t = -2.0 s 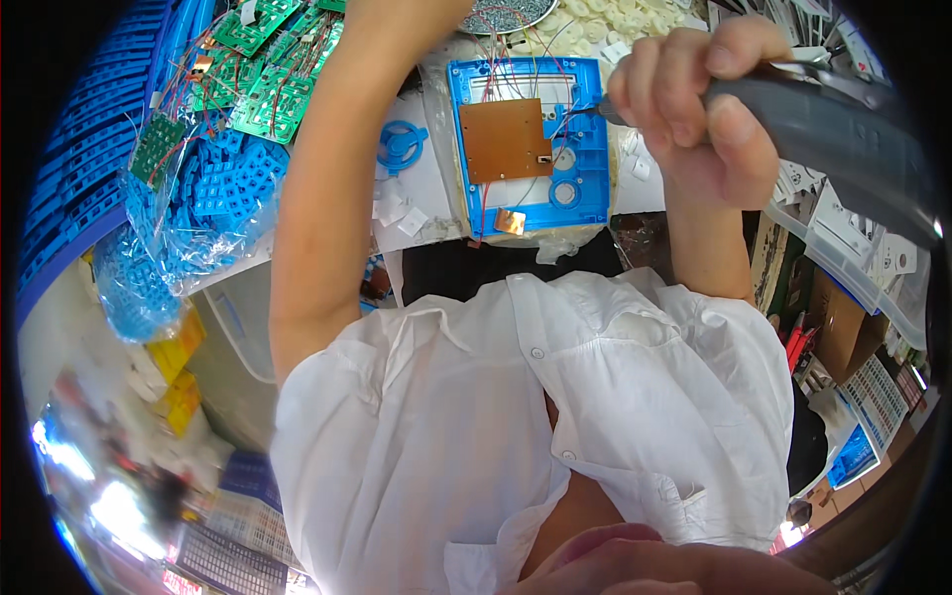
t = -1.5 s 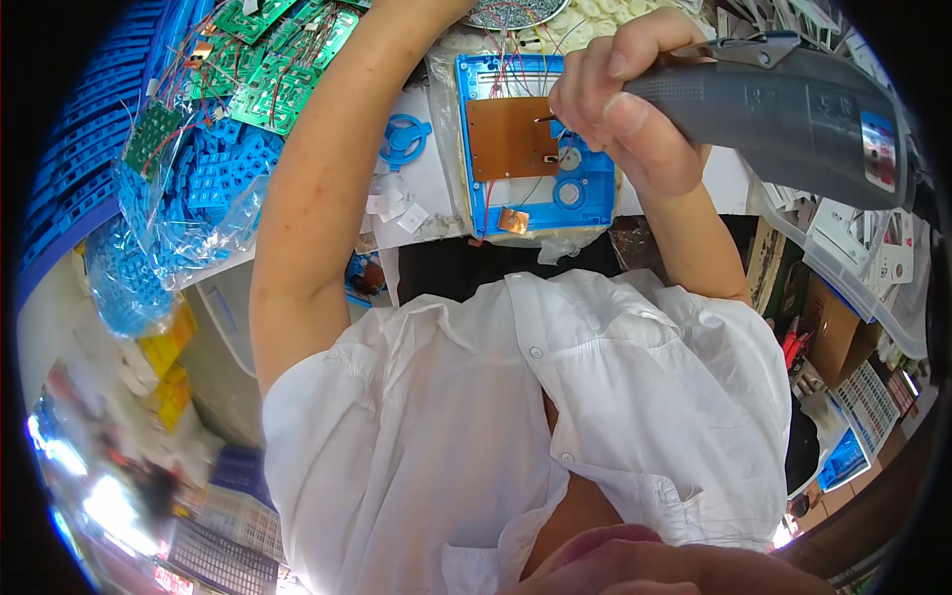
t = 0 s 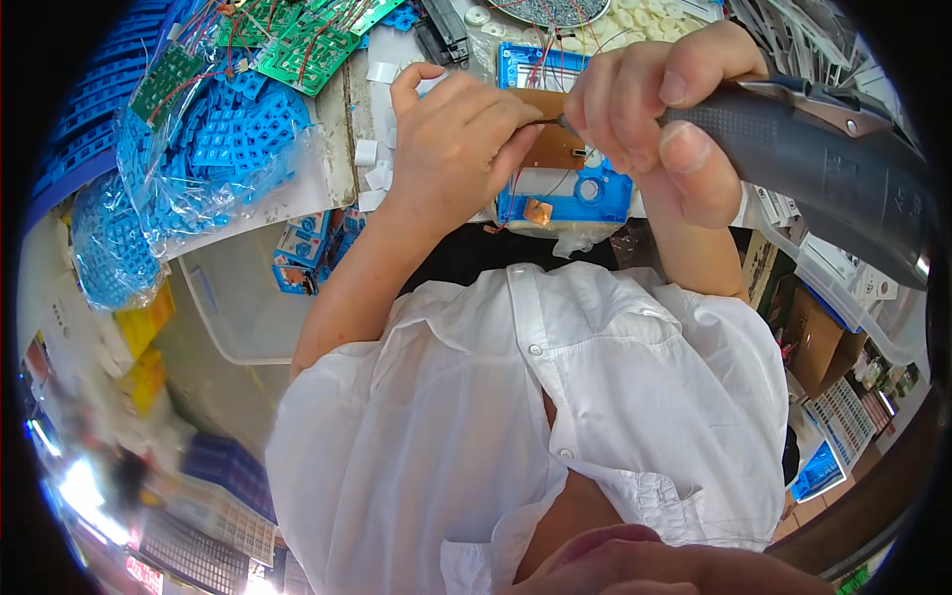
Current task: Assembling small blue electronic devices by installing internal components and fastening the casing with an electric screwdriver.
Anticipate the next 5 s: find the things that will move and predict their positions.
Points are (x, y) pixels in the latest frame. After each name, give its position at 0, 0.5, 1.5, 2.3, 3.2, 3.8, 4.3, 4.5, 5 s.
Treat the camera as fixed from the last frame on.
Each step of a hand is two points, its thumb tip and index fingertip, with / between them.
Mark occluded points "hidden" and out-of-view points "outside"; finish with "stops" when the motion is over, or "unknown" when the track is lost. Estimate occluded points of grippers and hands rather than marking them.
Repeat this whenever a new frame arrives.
grey electric screwdriver: (781, 153) (768, 130) (792, 62) hidden hidden hidden hidden hidden hidden
blue toy keypad panel with circuit board: (562, 134) (561, 133) (571, 140) (613, 155) (490, 21) (537, 94) (529, 116) (510, 122) (499, 121)
left hand: (531, 128)/(526, 124) (529, 147)/(522, 130) (540, 199)/(536, 165) (545, 217)/(548, 211) (279, 81)/(361, 6) (366, 145)/(404, 104) (407, 165)/(422, 113) (428, 179)/(425, 132) (437, 200)/(423, 145)
right hand: (686, 161)/(672, 93) (633, 126)/(645, 79) (654, 24)/outside unknown

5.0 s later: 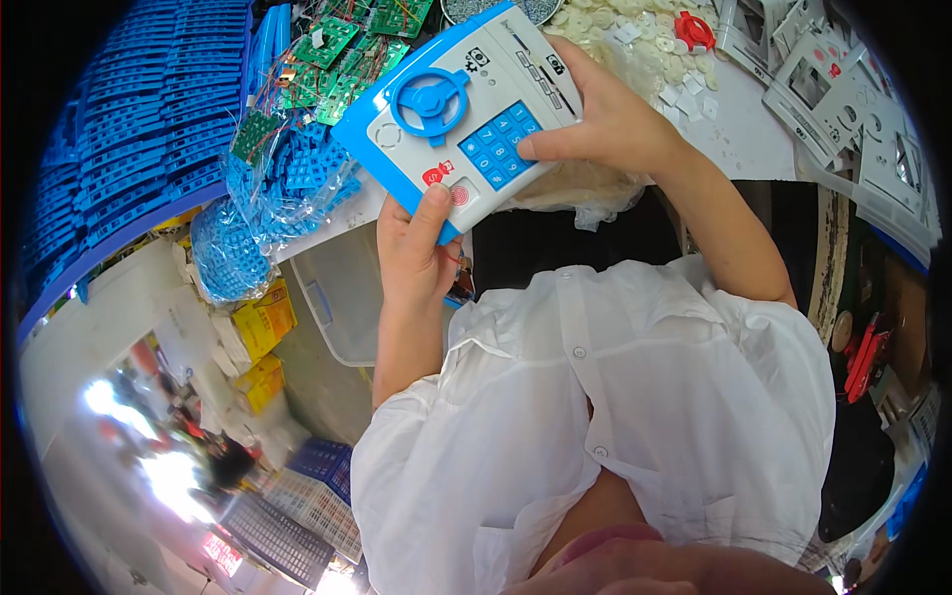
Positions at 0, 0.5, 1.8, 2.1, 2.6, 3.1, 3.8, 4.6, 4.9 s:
blue toy keypad panel with circuit board: (461, 119) (467, 122) (563, 116) (557, 119) stops
small copper foil square: hidden hidden hidden hidden (542, 187) (538, 187) (537, 169) stops
left hand: (433, 185)/(434, 152) (423, 179)/(442, 150) (543, 202)/(555, 175) (541, 206)/(551, 189) (535, 235)/(516, 217) (504, 116)/(525, 117) (550, 189)/(536, 185) (538, 192)/(547, 180) (539, 191)/(543, 181)
right hand: (522, 149)/(515, 54) (528, 123)/(523, 58) (592, 83)/(591, 29) (593, 90)/(584, 41) (579, 177)/(569, 160) (560, 199)/(553, 188) (560, 177)/(551, 174) stops

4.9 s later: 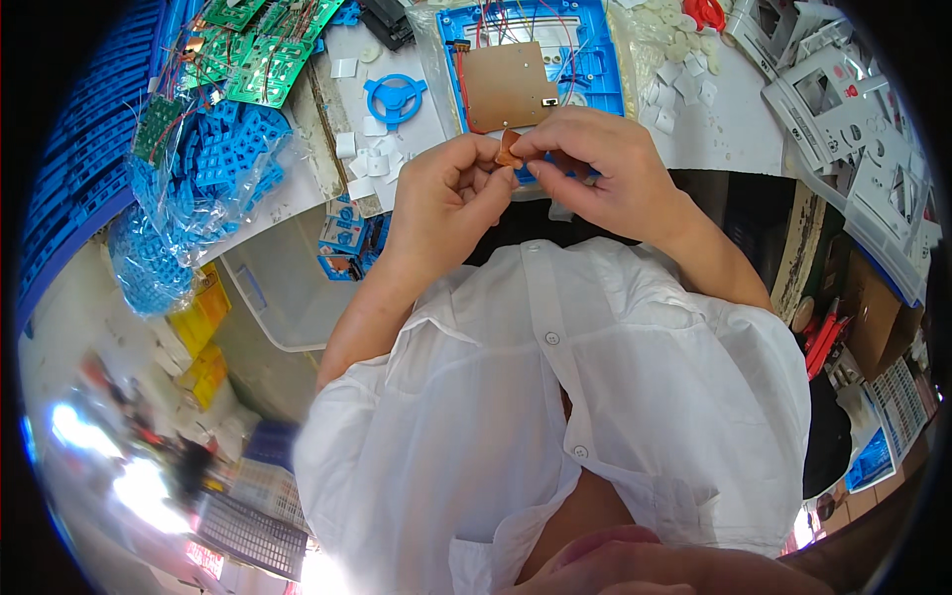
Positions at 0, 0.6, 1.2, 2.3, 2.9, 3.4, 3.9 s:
small copper foil square: (509, 150) (506, 151) (509, 154) (507, 151) (506, 139) (505, 129) (511, 149)
left hand: (506, 174)/(512, 160) (498, 168)/(509, 163) (498, 169)/(511, 165) (501, 172)/(507, 171) (526, 161)/(528, 152) (518, 146)/(507, 127) (508, 163)/(515, 144)
right hand: (534, 166)/(527, 152) (526, 166)/(522, 151) (531, 168)/(521, 154) (526, 170)/(526, 156) (545, 157)/(553, 149) (539, 157)/(547, 149) (539, 164)/(542, 154)

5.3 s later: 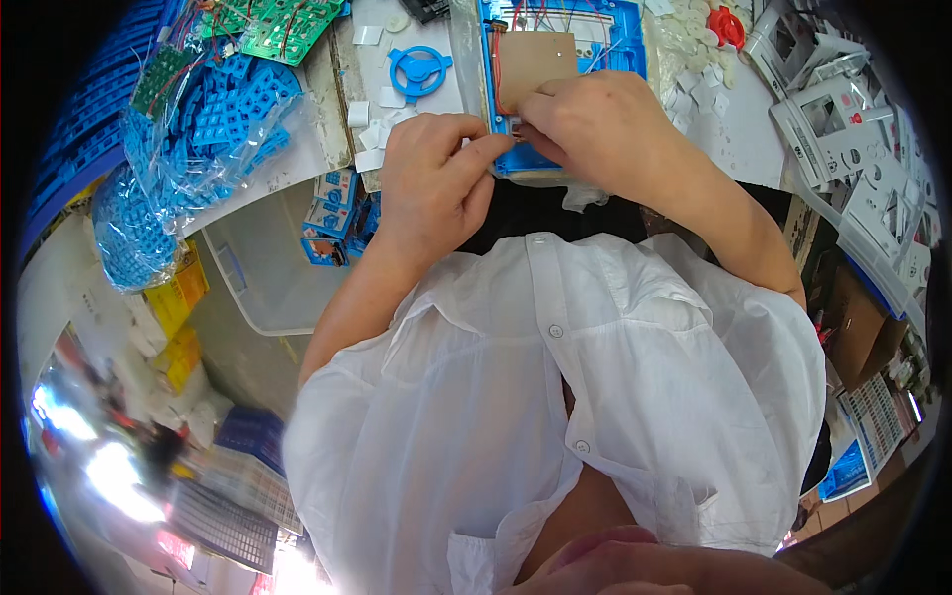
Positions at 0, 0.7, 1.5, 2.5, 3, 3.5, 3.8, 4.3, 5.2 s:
left hand: (479, 164)/(506, 141) (493, 175)/(516, 145) (494, 191)/(519, 143) (498, 59)/(474, 65) (534, 93)/(526, 83) (578, 131)/(581, 121) (591, 154)/(600, 138) (576, 174)/(598, 159) (569, 177)/(608, 163)
right hand: (537, 133)/(545, 122) (532, 136)/(547, 128) (533, 71)/(540, 65) (571, 182)/(555, 121) (546, 194)/(520, 142) (622, 136)/(631, 117) (631, 158)/(637, 143) (622, 175)/(631, 170) (624, 165)/(643, 149)

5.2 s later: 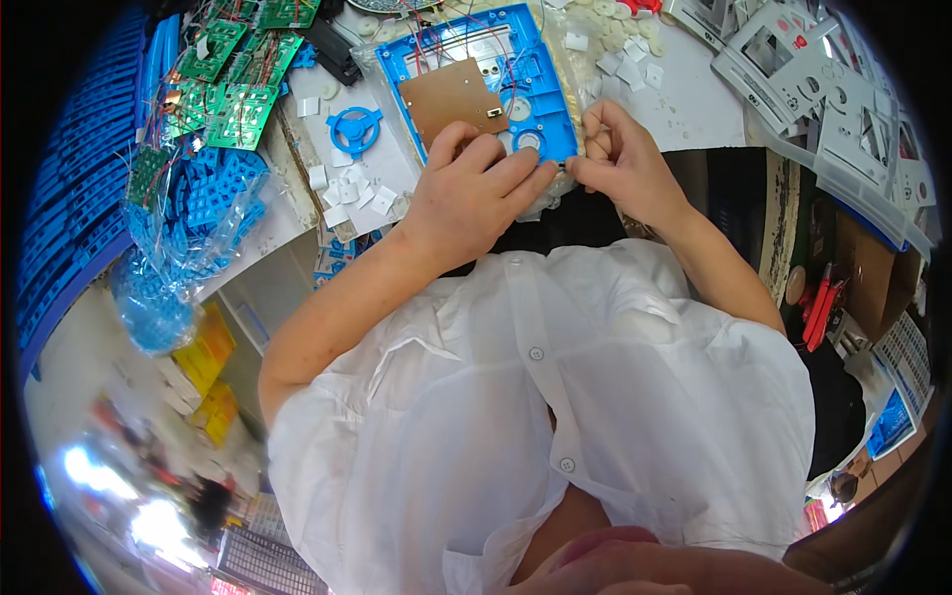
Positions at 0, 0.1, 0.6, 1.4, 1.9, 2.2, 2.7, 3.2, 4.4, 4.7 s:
bunch of thin coloured wires: (430, 43) (430, 43) (430, 43) (430, 38) (438, 43) (424, 52) (454, 84) (424, 52) (410, 57) (419, 72)
left hand: (514, 190)/(547, 168) (512, 190)/(547, 168) (518, 184)/(539, 159) (455, 81)/(434, 67) (431, 52)/(421, 36) (418, 63)/(410, 55) (430, 92)/(422, 48) (456, 150)/(484, 92) (420, 71)/(403, 60) (416, 69)/(394, 65)
right hand: (566, 164)/(584, 144) (562, 162)/(588, 141) (530, 92)/(502, 75) (530, 175)/(530, 163) (451, 62)/(462, 41) (454, 61)/(450, 45) (490, 98)/(477, 83) (419, 39)/(421, 10) (415, 36)/(405, 20) (438, 72)/(442, 49)

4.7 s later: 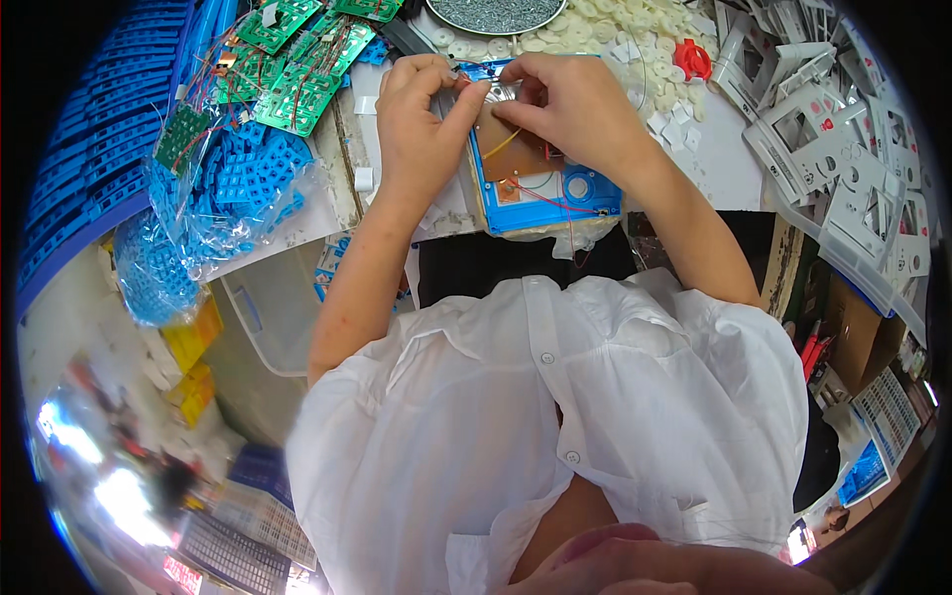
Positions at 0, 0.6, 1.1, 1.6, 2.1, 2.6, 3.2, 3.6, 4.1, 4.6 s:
bunch of thin coloured wires: (488, 98) (503, 107) (530, 81) (516, 107) (522, 78) (532, 67) (546, 78) (538, 93) (551, 100) (546, 97)
left hand: (483, 94)/(463, 85) (459, 101)/(447, 91) (533, 87)/(519, 56) (543, 125)/(538, 80) (526, 96)/(519, 82) (529, 90)/(523, 81) (526, 83)/(524, 71) (527, 89)/(527, 84) (538, 88)/(539, 78) (542, 93)/(535, 80)
right hand: (505, 102)/(510, 79) (504, 86)/(513, 75) (531, 63)/(532, 61) (515, 69)/(518, 71) (526, 70)/(531, 75) (543, 56)/(540, 50) (592, 84)/(594, 78) (575, 132)/(572, 128) (568, 110)/(568, 97) (582, 139)/(567, 117)

